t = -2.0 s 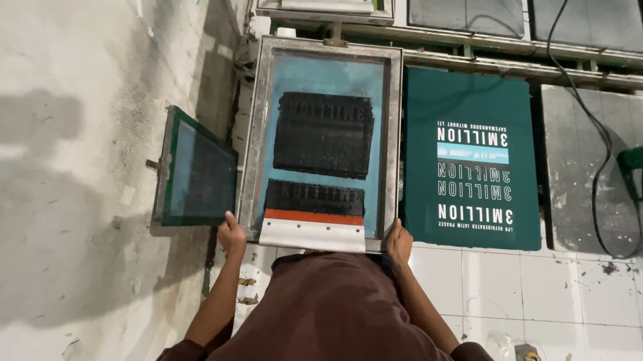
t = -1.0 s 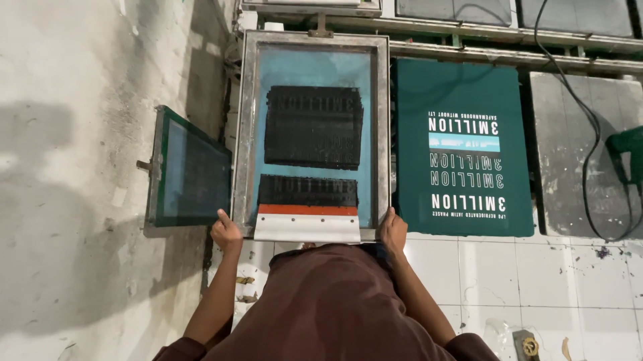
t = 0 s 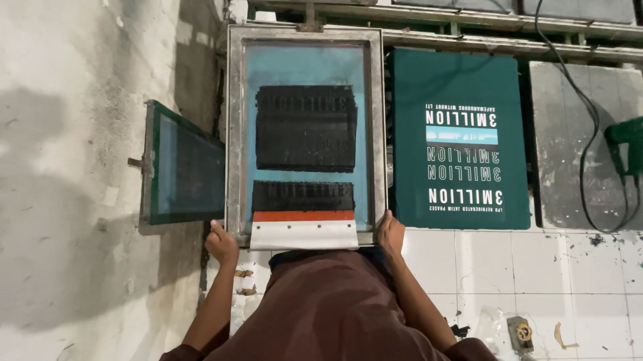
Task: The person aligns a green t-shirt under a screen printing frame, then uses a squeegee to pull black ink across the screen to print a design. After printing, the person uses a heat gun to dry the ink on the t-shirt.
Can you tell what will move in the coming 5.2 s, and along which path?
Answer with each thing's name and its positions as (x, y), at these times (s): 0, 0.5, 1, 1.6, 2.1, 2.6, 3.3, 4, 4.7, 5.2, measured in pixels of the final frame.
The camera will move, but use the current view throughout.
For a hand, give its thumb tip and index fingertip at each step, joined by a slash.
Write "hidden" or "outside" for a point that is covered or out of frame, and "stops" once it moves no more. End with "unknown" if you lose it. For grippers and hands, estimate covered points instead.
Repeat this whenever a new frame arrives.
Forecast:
left hand: (212, 222)/(227, 232) (213, 221)/(230, 237) (210, 220)/(228, 239) (313, 193)/(301, 178) (472, 207)/(449, 163) (477, 205)/(450, 163) (473, 196)/(442, 162) (475, 197)/(444, 163) (478, 195)/(444, 162) (470, 196)/(441, 163)
right hand: (390, 210)/(381, 229) (389, 213)/(382, 231) (385, 209)/(380, 226) (413, 224)/(417, 225) (547, 198)/(549, 195) (606, 176)/(613, 167) (537, 186)/(542, 158) (526, 200)/(529, 162) (528, 195)/(535, 158) (521, 201)/(529, 161)

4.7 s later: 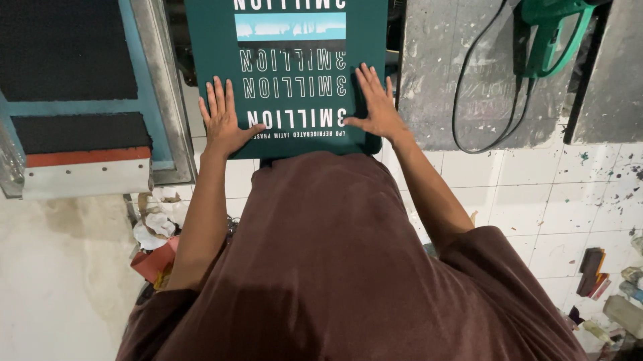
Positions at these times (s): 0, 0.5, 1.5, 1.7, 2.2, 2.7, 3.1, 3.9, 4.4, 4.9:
green heat gun: (558, 14) (558, 14) (558, 14) (555, 10) (547, 35) (481, 116) (437, 134) (403, 144) stops
left hand: (268, 127)/(227, 80) (269, 126)/(228, 81) (351, 124)/(341, 68) (350, 122)/(340, 68) (344, 127)/(338, 67) (341, 102)/(337, 70) (314, 116)/(310, 90) (313, 118)/(307, 93) (329, 143)/(338, 122) (339, 146)/(352, 124)
right hand: (340, 123)/(356, 68) (334, 130)/(352, 72) (510, 53)/(553, 25) (512, 47)/(548, 38) (498, 51)/(547, 38) (460, 151)/(456, 153) (423, 166)/(427, 163) (397, 176)/(402, 173) (393, 178)/(394, 181) (392, 184)/(393, 167)

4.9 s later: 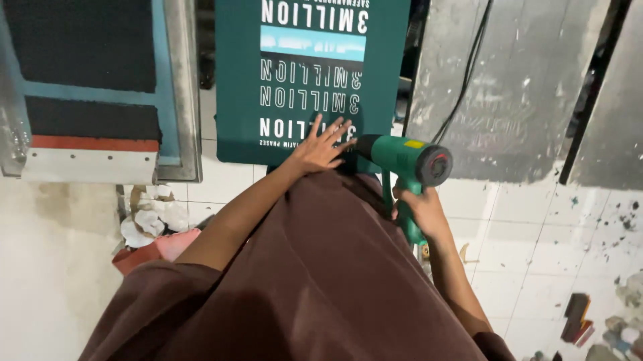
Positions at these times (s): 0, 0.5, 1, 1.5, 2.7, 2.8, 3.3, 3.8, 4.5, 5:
green heat gun: (404, 160) (401, 160) (411, 154) (377, 157) (329, 131) (324, 125) (272, 113) (274, 73) (316, 94) (353, 112)
left hand: (343, 160)/(358, 140) (342, 157)/(357, 141) (346, 157)/(358, 138) (324, 129)/(326, 99) (249, 114)/(235, 88) (246, 112)/(234, 88) (236, 112)/(225, 89) (258, 99)/(224, 69) (286, 114)/(280, 80) (301, 107)/(287, 64)
right hand: (392, 200)/(394, 185) (390, 198)/(390, 181) (395, 184)/(397, 180) (372, 199)/(370, 187) (325, 170)/(324, 166) (322, 163)/(325, 156) (287, 151)/(283, 142) (280, 119)/(278, 110) (311, 136)/(308, 127) (339, 155)/(340, 147)

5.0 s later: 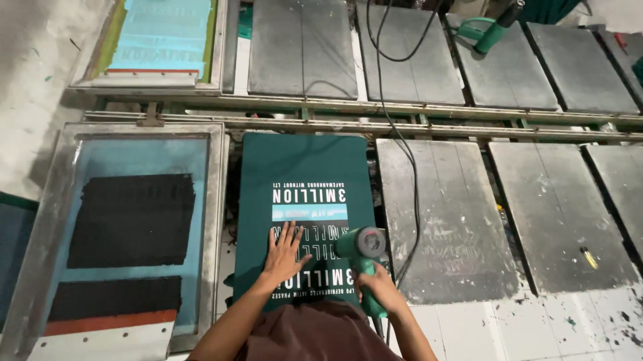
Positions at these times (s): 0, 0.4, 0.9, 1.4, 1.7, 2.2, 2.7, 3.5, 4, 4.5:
green heat gun: (362, 248) (368, 240) (334, 220) (310, 215) (331, 218) (361, 218) (335, 217) (278, 208) (316, 202) (369, 226)
left hand: (314, 254)/(303, 225) (310, 254)/(301, 226) (304, 246)/(291, 222) (287, 220)/(263, 202) (290, 223)/(263, 203) (278, 217)/(262, 202) (276, 220)/(258, 203) (266, 224)/(258, 205) (275, 219)/(260, 203) (299, 242)/(287, 215)
right hand: (357, 283)/(357, 277) (364, 272)/(362, 259) (334, 252)/(331, 241) (312, 250)/(308, 241) (327, 250)/(325, 240) (352, 252)/(351, 242) (338, 247)/(336, 240) (287, 243)/(283, 235) (316, 237)/(315, 228) (363, 255)/(362, 247)

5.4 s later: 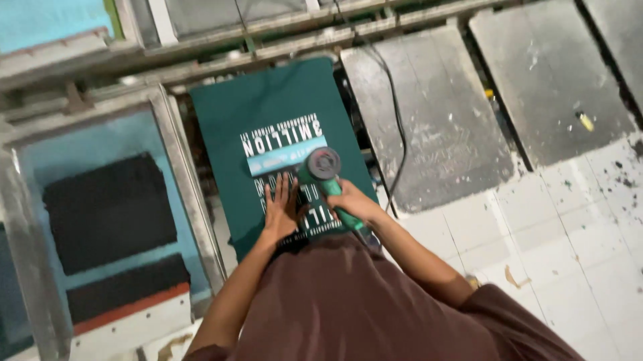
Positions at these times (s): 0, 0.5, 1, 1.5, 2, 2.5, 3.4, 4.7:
green heat gun: (321, 171) (361, 175) (383, 205) (392, 218) (391, 216) (387, 217) (392, 187) (395, 185)
left hand: (309, 207)/(296, 180) (324, 218)/(309, 187) (346, 219)/(337, 187) (341, 232)/(351, 220) (342, 228)/(353, 215) (344, 229)/(352, 210) (347, 215)/(325, 191) (374, 220)/(358, 209)
right hand: (327, 207)/(322, 198) (358, 212)/(356, 202) (380, 242)/(378, 233) (387, 255)/(384, 248) (386, 255)/(383, 245) (383, 252)/(379, 241) (402, 223)/(395, 216) (426, 208)/(413, 206)

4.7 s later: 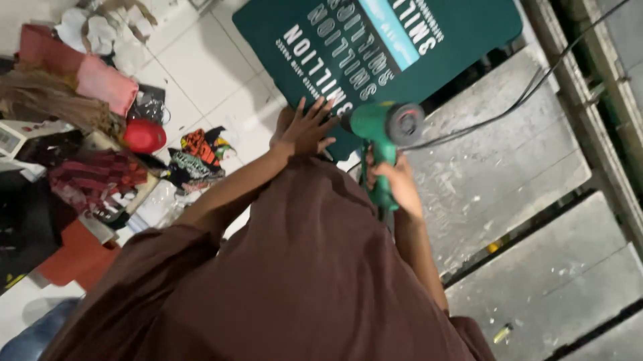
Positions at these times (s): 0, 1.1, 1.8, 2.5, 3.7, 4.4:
green heat gun: (385, 126) (377, 114) (394, 105) (387, 74) (346, 11) (379, 6)
left hand: (335, 140)/(341, 117) (334, 138)/(343, 118) (337, 118)/(338, 112) (332, 53)/(345, 14) (320, 7)/outside (318, 4)/outside
right hand: (368, 169)/(366, 157) (361, 156)/(361, 147) (368, 144)/(370, 134) (353, 102)/(364, 88) (310, 37)/(322, 27) (334, 42)/(357, 25)

